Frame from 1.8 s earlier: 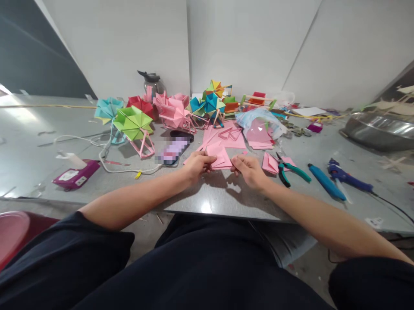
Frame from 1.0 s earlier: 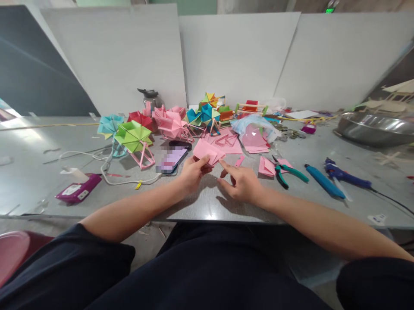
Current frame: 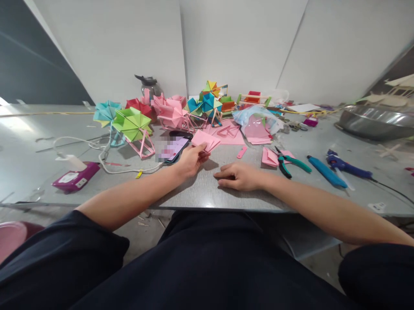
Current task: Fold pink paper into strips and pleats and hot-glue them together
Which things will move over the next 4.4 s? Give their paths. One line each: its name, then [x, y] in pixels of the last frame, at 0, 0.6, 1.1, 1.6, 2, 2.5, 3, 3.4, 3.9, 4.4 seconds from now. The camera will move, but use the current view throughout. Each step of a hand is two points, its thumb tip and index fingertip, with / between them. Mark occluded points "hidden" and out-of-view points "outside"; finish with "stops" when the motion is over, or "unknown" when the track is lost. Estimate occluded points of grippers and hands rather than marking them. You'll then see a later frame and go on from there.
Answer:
folded pink paper stack: [205, 141] [204, 141] [208, 142] [211, 142] [211, 142] [212, 141] [216, 144] [217, 145] [210, 143] [211, 142]
left hand: [209, 142]/[203, 147] [207, 142]/[203, 147] [210, 143]/[206, 148] [214, 144]/[209, 147] [215, 145]/[209, 147] [214, 145]/[210, 146] [220, 151]/[216, 150] [221, 152]/[216, 151] [214, 145]/[208, 150] [215, 145]/[209, 149]
right hand: [217, 185]/[213, 185] [223, 172]/[224, 169] [225, 156]/[233, 163] [225, 154]/[231, 162] [223, 164]/[230, 158] [224, 165]/[227, 154] [219, 159]/[223, 161] [225, 161]/[224, 162] [228, 159]/[230, 163] [222, 165]/[229, 164]

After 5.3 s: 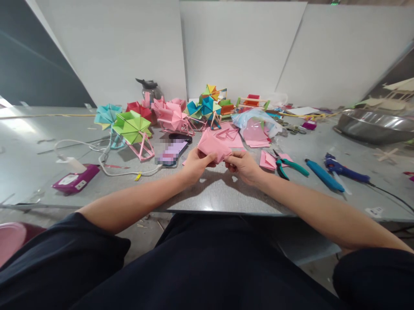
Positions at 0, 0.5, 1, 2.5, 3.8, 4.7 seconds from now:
right hand: [222, 159]/[227, 163] [221, 166]/[223, 164] [224, 162]/[224, 165] [220, 169]/[224, 168] [218, 162]/[224, 164] [220, 157]/[223, 165]

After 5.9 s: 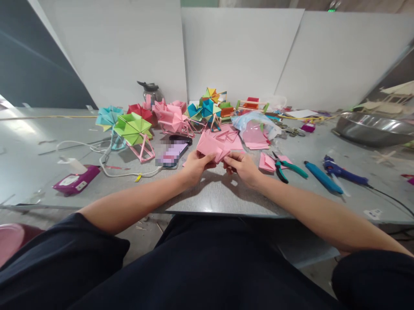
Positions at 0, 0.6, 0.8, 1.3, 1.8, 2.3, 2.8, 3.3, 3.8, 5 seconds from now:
folded pink paper stack: [213, 147] [216, 151] [213, 148] [211, 148] [214, 149] [214, 148] [212, 148] [215, 149] [216, 151] [221, 162]
left hand: [218, 153]/[213, 152] [221, 155]/[217, 152] [218, 152]/[213, 153] [218, 151]/[211, 153] [220, 153]/[214, 153] [219, 155]/[214, 154] [216, 153]/[213, 155] [221, 156]/[216, 154] [216, 157]/[213, 154] [217, 167]/[219, 164]
right hand: [220, 160]/[223, 164] [217, 169]/[219, 167] [219, 167]/[222, 167] [219, 164]/[225, 168] [216, 162]/[223, 168] [222, 158]/[226, 164] [221, 157]/[225, 162] [217, 166]/[221, 169] [227, 160]/[227, 160] [229, 162]/[230, 160]

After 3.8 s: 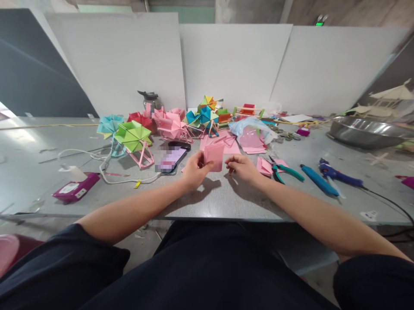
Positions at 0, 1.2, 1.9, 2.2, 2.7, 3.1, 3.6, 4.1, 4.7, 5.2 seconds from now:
folded pink paper stack: [213, 157] [219, 167] [220, 170] stops
left hand: [214, 162]/[211, 160] [215, 172]/[217, 169] [212, 177]/[218, 171] [214, 176]/[219, 171] [217, 177]/[221, 171] [217, 177]/[220, 171] [211, 176]/[217, 171] [214, 177]/[219, 173] [215, 175]/[218, 170] [217, 175]/[219, 170]
right hand: [225, 165]/[225, 164] [226, 167]/[227, 165] [226, 169]/[228, 162] [225, 167]/[227, 164] [230, 173]/[227, 163] [231, 173]/[229, 170] [231, 172]/[228, 176] [235, 173]/[233, 175] [228, 172]/[231, 176] [232, 174]/[233, 176]

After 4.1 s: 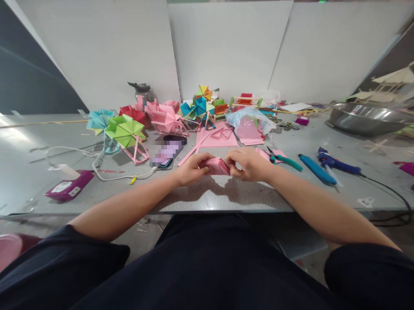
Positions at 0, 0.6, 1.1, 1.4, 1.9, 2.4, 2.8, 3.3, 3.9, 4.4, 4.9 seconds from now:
folded pink paper stack: [217, 166] [216, 163] [217, 164] [216, 163] [217, 164] [214, 156] [218, 162] stops
left hand: [211, 171]/[215, 166] [211, 168]/[215, 163] [213, 168]/[216, 163] [212, 168]/[215, 162] [212, 167]/[214, 163] [212, 161]/[211, 156] [217, 167]/[215, 161] [214, 164]/[212, 167] [219, 158]/[207, 166] stops
right hand: [231, 166]/[230, 168] [225, 164]/[227, 169] [229, 166]/[230, 169] [230, 167]/[229, 168] [221, 164]/[226, 167] [220, 169]/[220, 160] [221, 165]/[224, 166] [217, 170]/[223, 170] [220, 154]/[229, 166] [213, 164]/[227, 175] [211, 166]/[225, 176]

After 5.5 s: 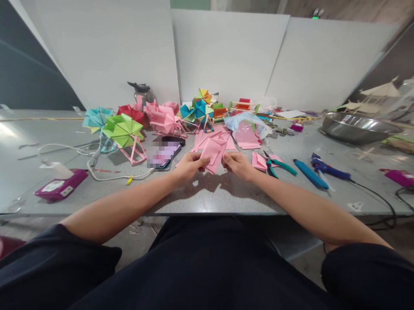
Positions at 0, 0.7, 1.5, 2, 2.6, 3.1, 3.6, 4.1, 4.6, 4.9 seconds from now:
folded pink paper stack: [212, 155] [203, 163] [208, 165] [200, 155] [199, 154] [199, 156] [202, 161] [203, 160] [202, 161] [200, 158]
blue hot glue gun: [325, 169] [325, 169] [281, 144] [246, 124] [231, 147] [232, 149] [230, 154] [227, 157] [231, 151] [230, 156]
left hand: [214, 157]/[206, 167] [204, 149]/[215, 157] [206, 152]/[214, 161] [195, 144]/[206, 150] [193, 143]/[205, 148] [195, 145]/[206, 150] [200, 149]/[210, 154] [201, 150]/[211, 155] [201, 151]/[211, 153] [198, 148]/[207, 151]
right hand: [222, 154]/[226, 168] [253, 141]/[249, 143] unknown

